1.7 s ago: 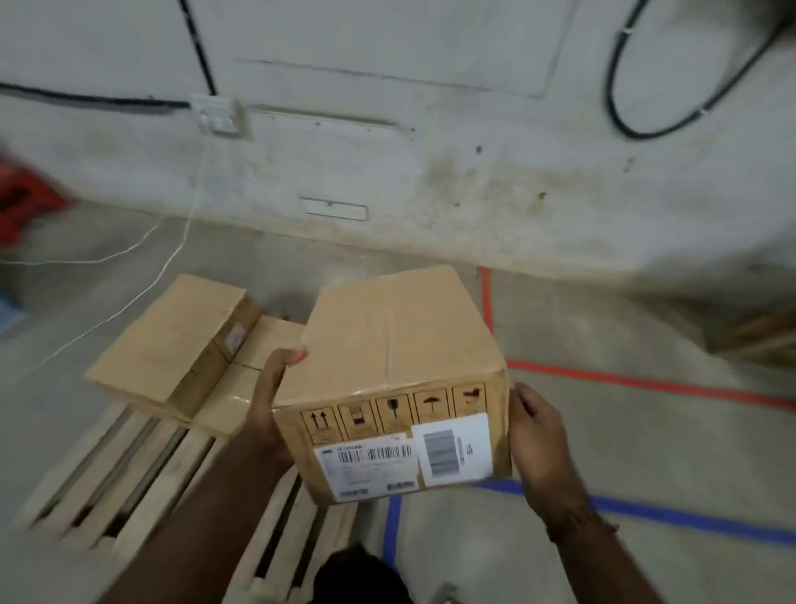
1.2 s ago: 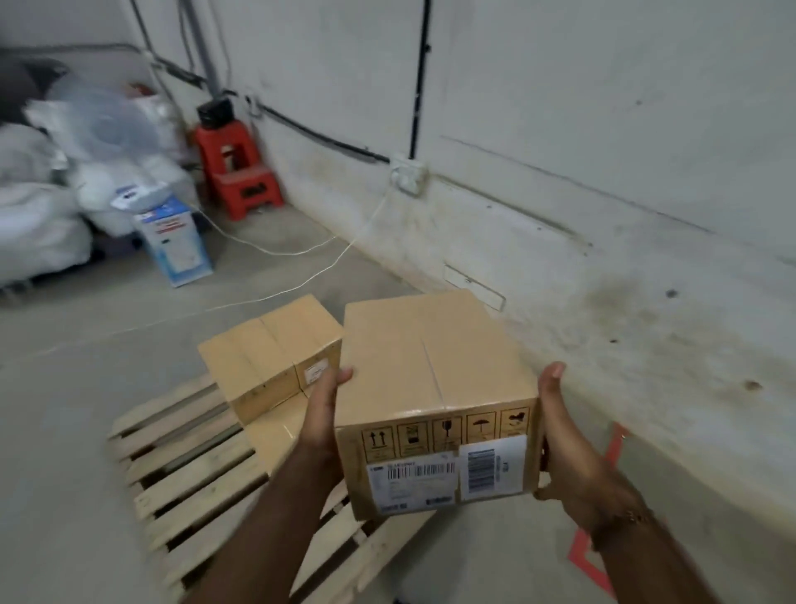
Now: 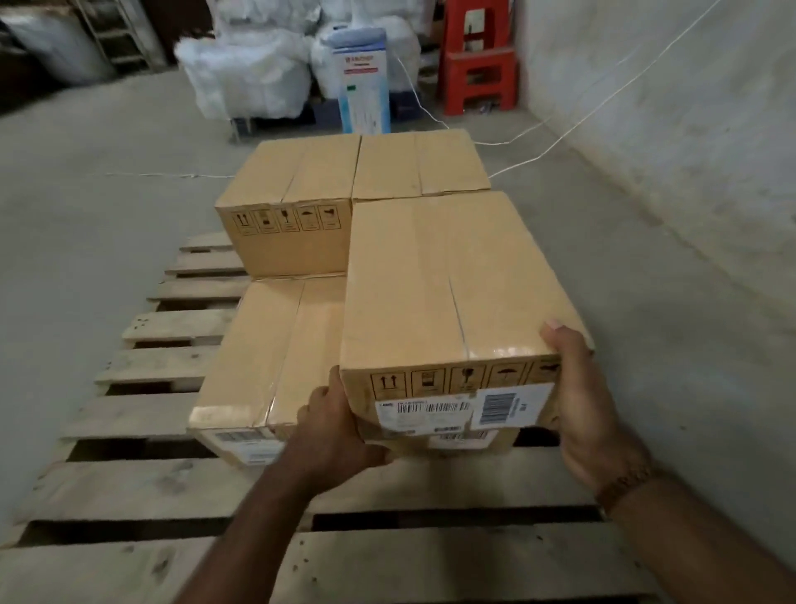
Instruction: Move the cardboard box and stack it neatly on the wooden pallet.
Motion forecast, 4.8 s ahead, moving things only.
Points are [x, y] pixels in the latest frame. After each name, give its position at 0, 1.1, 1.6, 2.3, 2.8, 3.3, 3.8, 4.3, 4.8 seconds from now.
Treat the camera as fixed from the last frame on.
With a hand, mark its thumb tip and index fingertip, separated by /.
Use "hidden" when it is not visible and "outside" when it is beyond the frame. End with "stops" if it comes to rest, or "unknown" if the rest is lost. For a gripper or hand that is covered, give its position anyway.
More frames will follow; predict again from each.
cardboard box with shipping labels: [458, 318] [449, 296] [454, 291] [458, 292] [457, 294] [450, 306] [450, 306] hidden hidden
left hand: [411, 448]/[380, 390] [395, 428]/[368, 374] [325, 390]/[256, 339] [257, 384]/[205, 396] [361, 402]/[369, 366] [309, 457]/[322, 400] outside unknown
right hand: [542, 323]/[520, 352] [515, 312]/[480, 324] [491, 432]/[482, 383] [494, 427]/[487, 384] [514, 431]/[496, 391] [434, 480]/[428, 483] unknown

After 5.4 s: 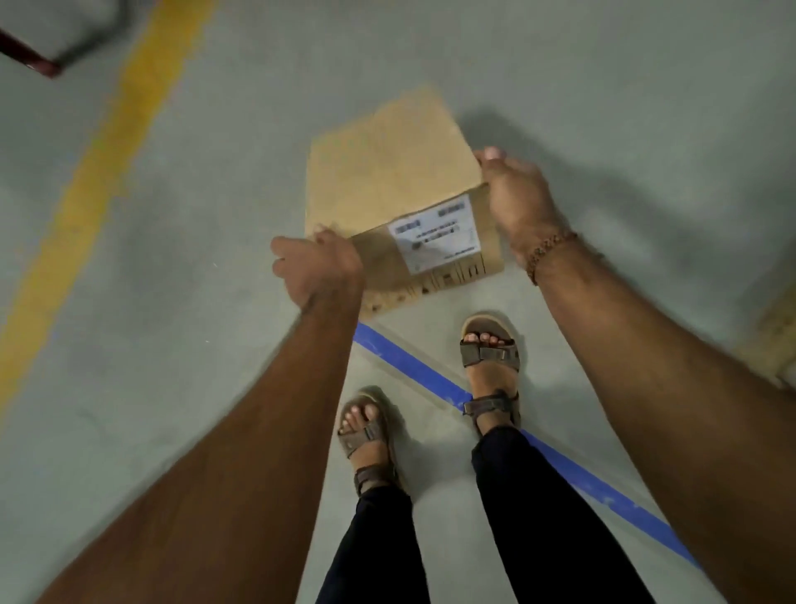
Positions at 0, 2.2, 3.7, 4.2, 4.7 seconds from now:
cardboard box with PICO logo: [398, 205] hidden hidden outside outside

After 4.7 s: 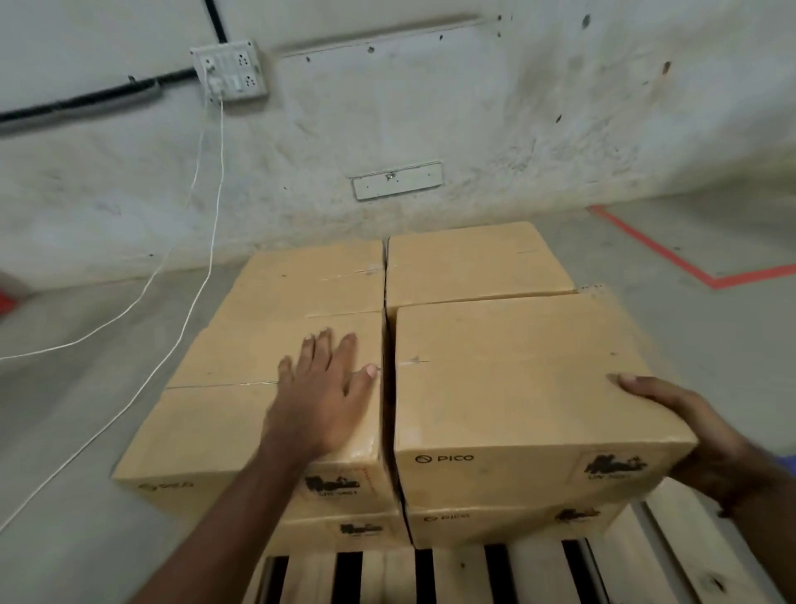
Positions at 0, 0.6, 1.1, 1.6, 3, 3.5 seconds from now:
left hand: [370, 364]/[351, 329] [372, 364]/[349, 326] [361, 353]/[329, 319] [263, 302]/[216, 319] [353, 306]/[344, 287] [355, 307]/[343, 295]
right hand: [626, 384]/[591, 396] [569, 380]/[588, 389] [400, 301]/[425, 281] [401, 301]/[425, 279] [407, 306]/[414, 285] [403, 304]/[417, 283]

